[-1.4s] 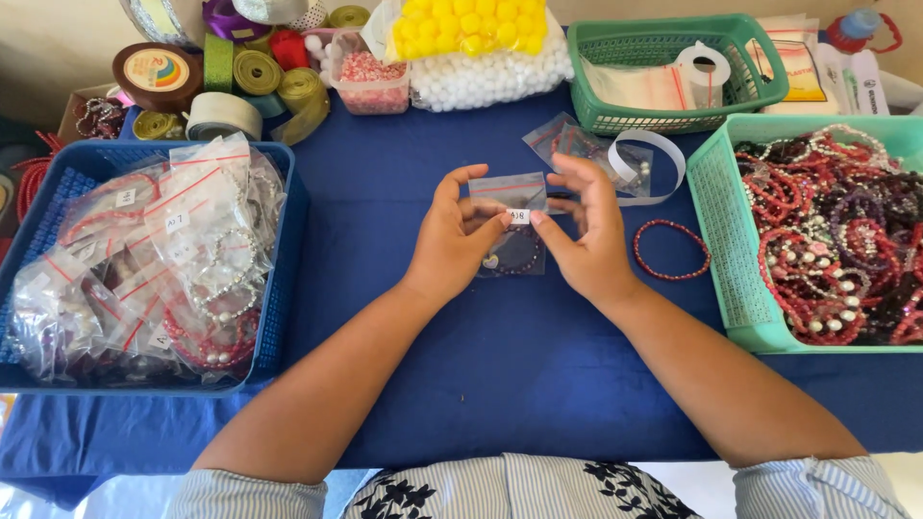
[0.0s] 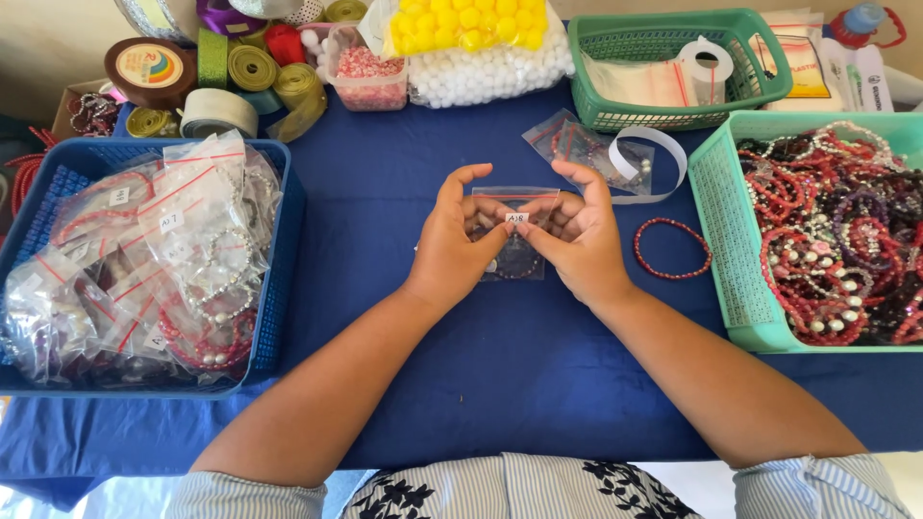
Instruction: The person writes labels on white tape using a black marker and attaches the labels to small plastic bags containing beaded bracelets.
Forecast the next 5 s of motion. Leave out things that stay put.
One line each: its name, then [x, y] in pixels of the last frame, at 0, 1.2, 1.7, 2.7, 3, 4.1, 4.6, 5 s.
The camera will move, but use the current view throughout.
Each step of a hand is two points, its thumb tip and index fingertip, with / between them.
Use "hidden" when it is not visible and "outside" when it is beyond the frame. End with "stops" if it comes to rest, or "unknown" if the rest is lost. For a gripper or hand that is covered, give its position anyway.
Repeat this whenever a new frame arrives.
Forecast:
bagged bracelet with heart charm (A18): [515, 238] [513, 235] [515, 235] [520, 201] [513, 193] [217, 266] [213, 296] [213, 296]
left hand: [511, 227]/[488, 169] [500, 212]/[488, 171] [511, 227]/[487, 171] [498, 217]/[495, 180] [491, 218]/[479, 170] [131, 264]/[21, 205] [287, 251]/[181, 176] [503, 265]/[491, 195]
right hand: [523, 228]/[552, 166] [536, 216]/[556, 168] [528, 224]/[555, 169] [543, 207]/[536, 188] [542, 205]/[542, 184] [261, 235]/[247, 195] [386, 228]/[379, 203] [533, 213]/[531, 201]

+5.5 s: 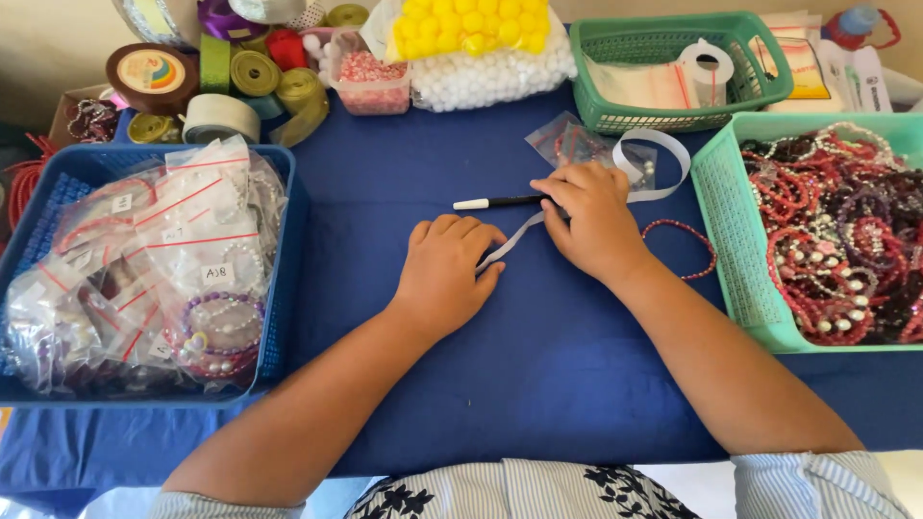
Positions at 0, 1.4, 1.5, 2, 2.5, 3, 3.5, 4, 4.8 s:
black marker with white cap: [508, 200] [555, 237] [559, 233] [560, 233] [585, 223] [586, 213] [587, 212] [596, 206] [609, 207]
white label tape roll with trailing strip: [493, 255] [508, 243] [511, 242] [514, 245] stops
right hand: [544, 208]/[535, 190] [522, 244]/[530, 231] [528, 239]/[534, 227] [534, 240]/[539, 226] [535, 225]/[529, 209] [542, 238]/[541, 239] [540, 236]/[540, 236] [548, 227]/[547, 230] [555, 206]/[559, 198]

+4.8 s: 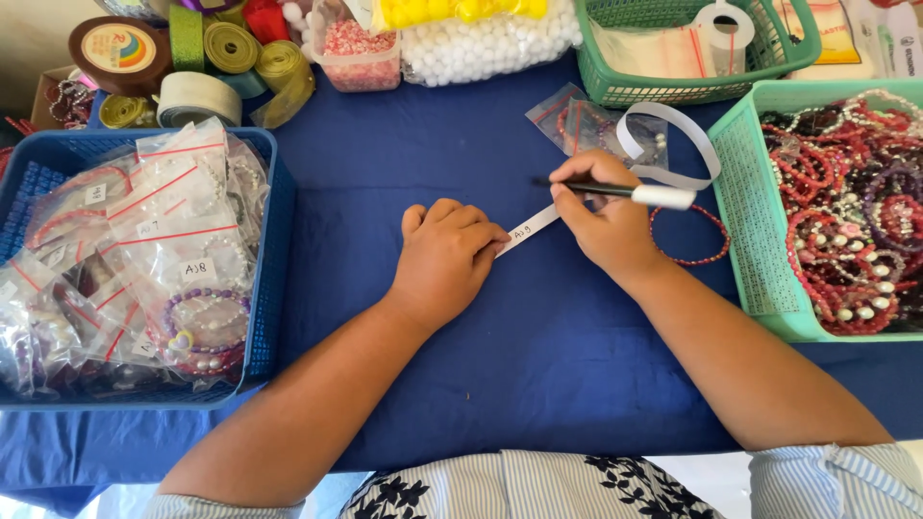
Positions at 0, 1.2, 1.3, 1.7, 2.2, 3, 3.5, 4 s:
black marker with white cap: [613, 190] [521, 191] stops
white label tape roll with trailing strip: [509, 244] [501, 242] [502, 240] [504, 237] [503, 237] [502, 234] [503, 244] [527, 268]
small white label marked A19: [524, 232] [517, 231] [513, 233] [509, 234] [508, 234] [520, 225] [513, 227] [571, 142]
left hand: [499, 246]/[501, 244] [498, 241]/[498, 241] [496, 241]/[499, 240] [494, 239]/[502, 237] [493, 240]/[501, 238] [506, 247]/[504, 236] [499, 240]/[496, 234] [528, 199]/[526, 173]
right hand: [555, 189]/[559, 181] [526, 237]/[532, 227] [517, 248]/[524, 234] [507, 248]/[516, 228] [508, 247]/[515, 227] [529, 232]/[529, 213] [520, 240]/[523, 209] [583, 148]/[605, 101]

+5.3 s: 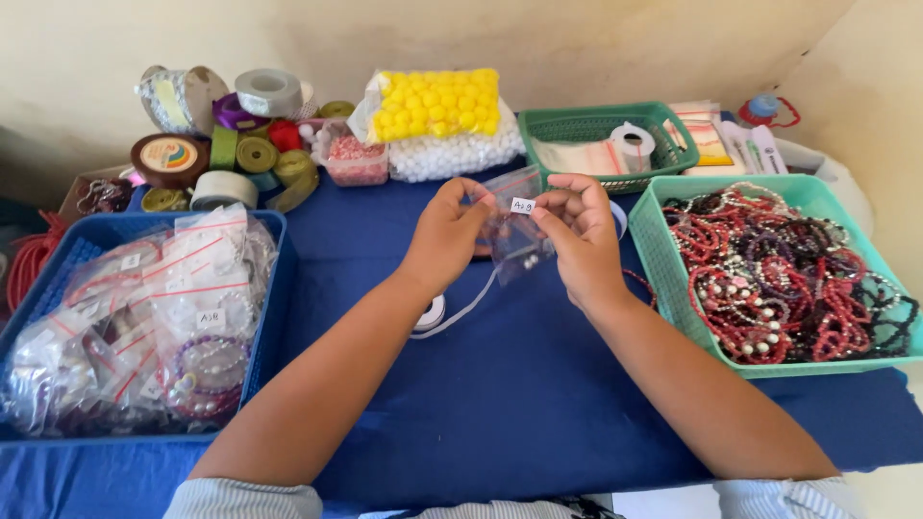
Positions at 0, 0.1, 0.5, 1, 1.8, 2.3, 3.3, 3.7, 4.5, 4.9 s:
bagged purple bracelet (A19): [512, 228] [502, 254] [480, 306] [479, 302] [476, 301] [484, 311] stops
small white label marked A19: [522, 206] [511, 221] [489, 276] [482, 280] stops
left hand: [490, 199]/[491, 199] [478, 220]/[478, 223] [468, 275]/[477, 274] [469, 279]/[473, 259] [470, 282]/[469, 253] [475, 286]/[474, 276] [474, 283]/[468, 258] [477, 294]/[470, 258] [465, 279]/[467, 256] [469, 287]/[465, 254]
right hand: [538, 214]/[553, 180] [530, 223]/[541, 193] [505, 269]/[511, 243] [500, 277]/[507, 251] [494, 289]/[486, 251] [484, 288]/[508, 236] [488, 287]/[507, 240] [487, 291]/[508, 237] [498, 279]/[512, 236] [490, 289]/[509, 236]

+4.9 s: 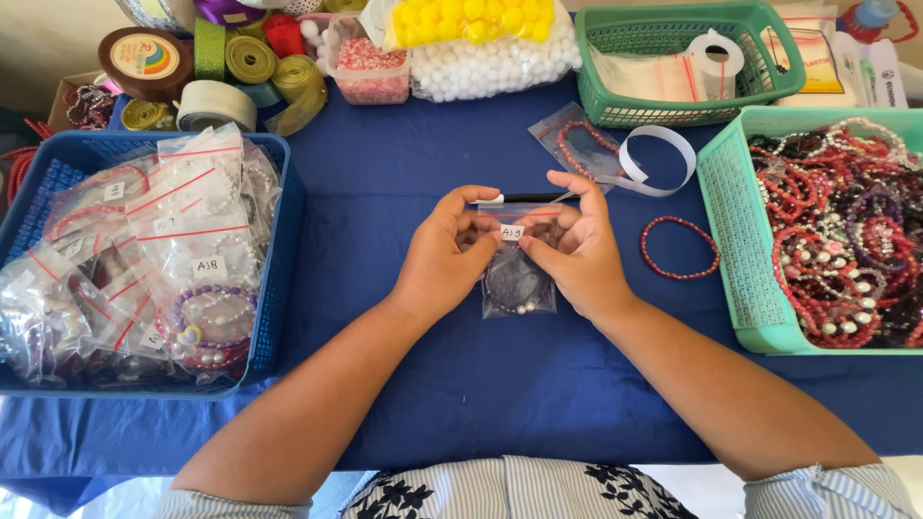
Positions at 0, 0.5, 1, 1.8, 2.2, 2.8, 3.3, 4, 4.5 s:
bagged purple bracelet (A19): [518, 262] [518, 265] [508, 254] [493, 205] [392, 188] [221, 237] stops
black marker with white cap: [525, 198] [525, 198] [525, 198] [525, 198] [525, 198] [525, 198] [529, 203] [535, 211] [545, 177]
white label tape roll with trailing strip: [635, 182] [635, 182] [635, 182] [635, 182] [635, 182] [635, 182] [635, 182] [501, 261] [509, 266]
small white label marked A19: [512, 232] [513, 232] [503, 227] [488, 172] [381, 152] [197, 203] stops
left hand: [499, 238]/[495, 197] [505, 241]/[498, 198] [485, 223]/[487, 193] [475, 221]/[469, 190] [388, 230]/[326, 150] [167, 244]/[16, 179] [387, 258]/[300, 159] [508, 293]/[509, 266] [496, 270]/[503, 265]
right hand: [523, 241]/[550, 176] [517, 243]/[548, 180] [534, 232]/[546, 184] [528, 229]/[524, 216] [444, 224]/[426, 188] [302, 241]/[277, 196] [455, 223]/[438, 184] [559, 218]/[553, 197] [558, 197]/[560, 181]

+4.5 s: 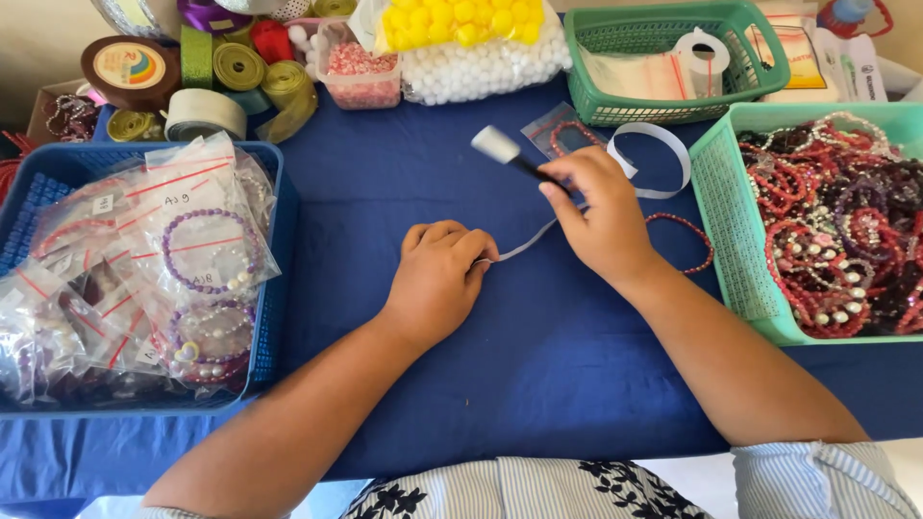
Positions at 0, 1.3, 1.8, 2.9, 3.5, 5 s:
black marker with white cap: [531, 167] [546, 237] [575, 222] [564, 246] [562, 247] [573, 232]
right hand: [544, 187]/[546, 171] [512, 248]/[526, 225] [538, 202]/[530, 190] [510, 250]/[516, 241] [507, 246]/[515, 235] [525, 242]/[527, 248]

